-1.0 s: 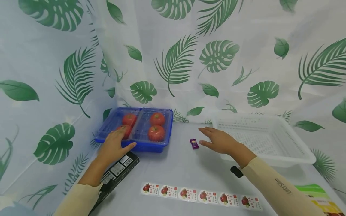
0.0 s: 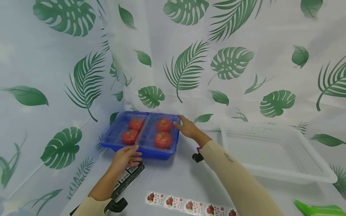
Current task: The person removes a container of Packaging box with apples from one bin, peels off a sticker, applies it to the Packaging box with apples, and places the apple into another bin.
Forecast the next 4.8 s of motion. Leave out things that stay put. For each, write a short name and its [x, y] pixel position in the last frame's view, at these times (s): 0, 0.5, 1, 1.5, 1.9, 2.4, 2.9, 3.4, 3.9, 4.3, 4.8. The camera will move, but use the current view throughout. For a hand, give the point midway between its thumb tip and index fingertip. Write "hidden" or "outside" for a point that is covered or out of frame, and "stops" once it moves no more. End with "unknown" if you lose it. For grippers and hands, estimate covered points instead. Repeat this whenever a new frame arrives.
clear plastic box with two apples: [159, 131] [160, 131] [160, 129] [160, 127] [166, 130] [174, 142] [184, 159] [194, 171] [199, 178] [199, 179] [199, 181]
left hand: [143, 145] [144, 144] [147, 142] [148, 138] [152, 140] [158, 146] [160, 155] [169, 165] [174, 169] stops
right hand: [182, 119] [179, 117] [180, 115] [182, 112] [189, 114] [200, 129] [216, 155] [226, 176] [232, 187] [232, 189] [233, 194]

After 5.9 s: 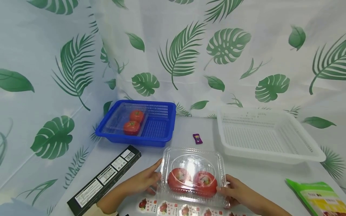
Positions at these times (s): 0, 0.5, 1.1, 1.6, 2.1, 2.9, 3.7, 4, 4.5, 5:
clear plastic box with two apples: [193, 175] [196, 170] [196, 168] [198, 168] stops
strip of apple stickers: [201, 211] [201, 211] [201, 211] [201, 211] [201, 211] [201, 211] outside outside outside outside
apple label sticker: [147, 205] [147, 205] [147, 205] [147, 205] [147, 205] [147, 205] [147, 205] [158, 204] [169, 195] [184, 182]
left hand: [168, 165] [172, 163] [173, 161] [172, 160] [173, 160] [161, 186] [160, 199] [163, 201] [177, 192] [191, 177]
right hand: [222, 180] [225, 177] [226, 176] [226, 176] [227, 175] [218, 165] [205, 171] [203, 173] [197, 176] [196, 179]

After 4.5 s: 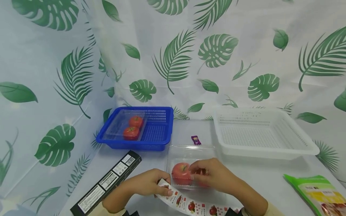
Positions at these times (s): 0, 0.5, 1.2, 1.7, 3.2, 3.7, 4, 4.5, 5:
apple label sticker: [166, 190] [179, 177] [183, 177] [184, 178] [188, 181] [188, 180] [185, 179] [184, 179] [183, 183]
left hand: [176, 191] [189, 175] [186, 170] [181, 173] [192, 179] [189, 177] [187, 177] [178, 180] [170, 193]
right hand: [195, 175] [193, 177] [193, 174] [193, 172] [189, 177] [191, 177] [192, 179] [192, 182] [192, 183]

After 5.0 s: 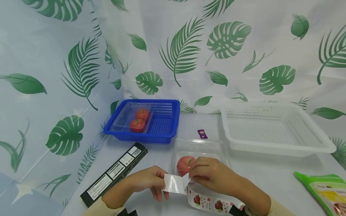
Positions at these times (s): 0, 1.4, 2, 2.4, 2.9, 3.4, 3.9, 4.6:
strip of apple stickers: [207, 202] [212, 205] stops
apple label sticker: [187, 179] [199, 164] [200, 157] stops
left hand: [175, 187] [168, 184] [171, 182] [173, 158] [180, 151] stops
right hand: [197, 178] [208, 156] [206, 148] stops

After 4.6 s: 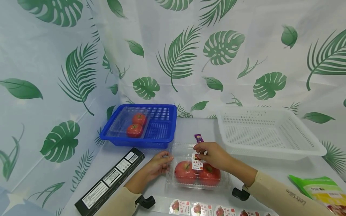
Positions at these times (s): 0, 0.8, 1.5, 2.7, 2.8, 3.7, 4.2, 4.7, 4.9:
left hand: [178, 157] [178, 157] [177, 157] [177, 157] [177, 157] [177, 157] [177, 155] [179, 147] [180, 147]
right hand: [201, 154] [201, 155] [198, 166] [206, 164] [204, 162] [210, 174] [223, 172] [231, 165] [229, 172]

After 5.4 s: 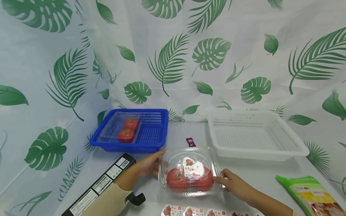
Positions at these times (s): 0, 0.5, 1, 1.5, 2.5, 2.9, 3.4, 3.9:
clear plastic box with two apples: [189, 172] [193, 174] [195, 173] [192, 175] [191, 148] [196, 148] [202, 147] [221, 138]
apple label sticker: [190, 167] [193, 168] [194, 164] [191, 165] [189, 139] [192, 141] [199, 139] [218, 128]
left hand: [172, 154] [171, 158] [173, 154] [179, 156] [177, 145] [179, 148] [188, 147] [195, 143]
right hand: [223, 178] [224, 170] [227, 155] [221, 149] [222, 144] [217, 148] [224, 145] [242, 134]

